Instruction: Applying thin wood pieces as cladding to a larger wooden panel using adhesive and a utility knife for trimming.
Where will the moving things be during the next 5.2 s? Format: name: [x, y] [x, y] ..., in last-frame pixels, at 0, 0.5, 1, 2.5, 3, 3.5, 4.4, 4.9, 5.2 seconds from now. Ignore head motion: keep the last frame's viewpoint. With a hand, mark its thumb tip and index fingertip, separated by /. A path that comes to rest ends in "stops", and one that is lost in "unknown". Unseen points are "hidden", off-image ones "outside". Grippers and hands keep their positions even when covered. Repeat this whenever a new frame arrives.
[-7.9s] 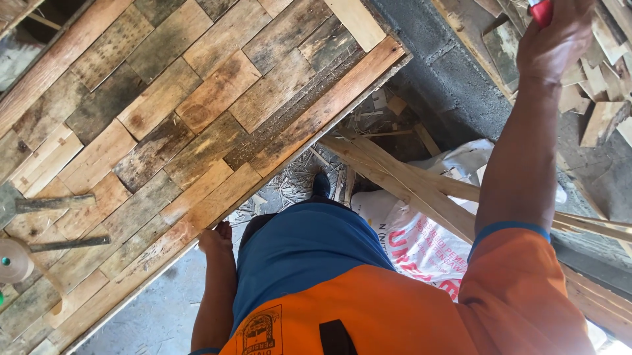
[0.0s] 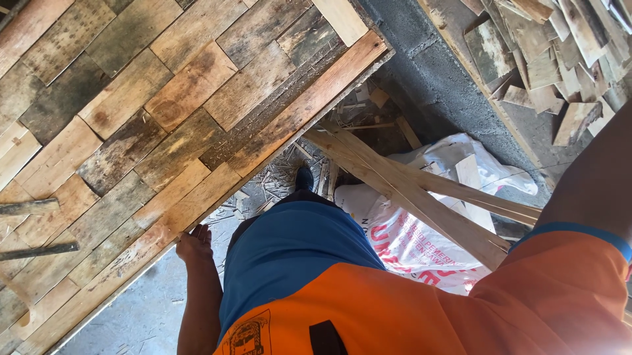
red utility knife: hidden hidden hidden hidden hidden [533, 26] [262, 192] [207, 207] [188, 212]
left hand: [178, 233]/[187, 228] [180, 231]/[189, 226] [185, 231]/[191, 226] [193, 206]/[199, 205] [198, 205]/[204, 203] [201, 208]/[207, 207] [207, 216]/[216, 213] [141, 263]/[160, 249] [140, 262]/[155, 247]

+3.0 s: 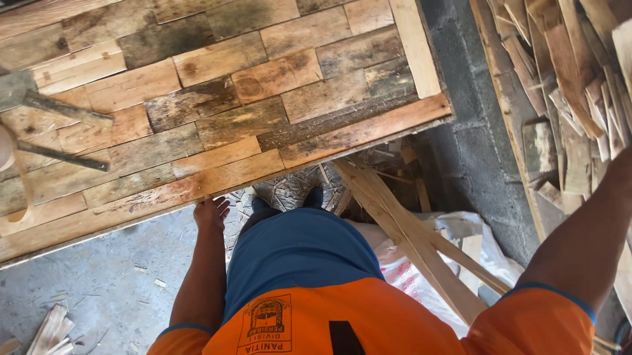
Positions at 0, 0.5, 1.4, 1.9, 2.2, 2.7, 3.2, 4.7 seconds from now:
red utility knife: hidden [553, 149] [279, 204] [224, 200] [204, 197] [203, 203] [201, 203] [213, 189]
left hand: [207, 194]/[212, 195] [208, 198]/[213, 199] [209, 208]/[217, 208] [126, 231]/[148, 224] [124, 230]/[144, 220] [119, 229]/[140, 220] [112, 234]/[132, 226] [121, 235]/[143, 225]

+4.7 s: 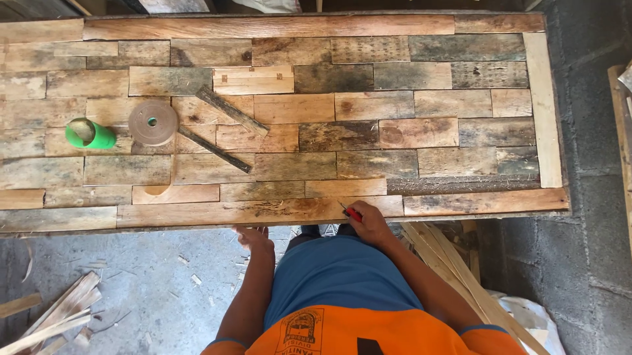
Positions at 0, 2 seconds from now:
left hand: [232, 228]/[246, 224] [271, 221]/[269, 221]
right hand: [349, 218]/[349, 215] outside

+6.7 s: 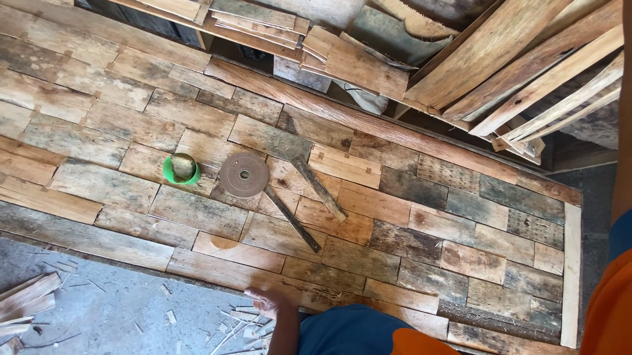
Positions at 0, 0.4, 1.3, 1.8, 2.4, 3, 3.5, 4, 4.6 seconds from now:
red utility knife: hidden hidden hidden hidden outside outside [549, 343] outside outside
long pale wood strip: hidden hidden hidden hidden [504, 153] [512, 305] [497, 309] [502, 332] [427, 316]
left hand: [245, 288]/[256, 300] [246, 285]/[254, 300] [243, 270]/[257, 280] [217, 282]/[228, 287] [377, 255]/[367, 226] [405, 266]/[399, 257] [393, 274]/[389, 267] [395, 296]/[391, 281] [344, 282]/[342, 271]

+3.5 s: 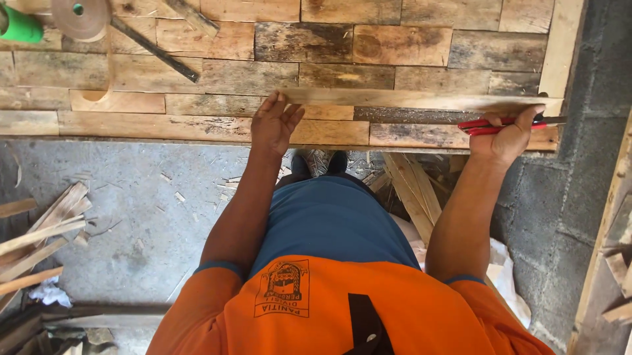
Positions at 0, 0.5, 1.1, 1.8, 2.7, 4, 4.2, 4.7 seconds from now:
red utility knife: [506, 124] [492, 161] [450, 161] [438, 144] stops
long pale wood strip: [420, 101] [423, 125] [360, 136] [356, 115] stops
left hand: [281, 97]/[283, 92] [300, 123]/[301, 109] [262, 126]/[258, 116] [300, 138]/[287, 112] [309, 138]/[295, 110] stops
right hand: [548, 107]/[539, 96] [550, 169]/[517, 146] [442, 143]/[454, 139] [435, 122]/[448, 119] stops

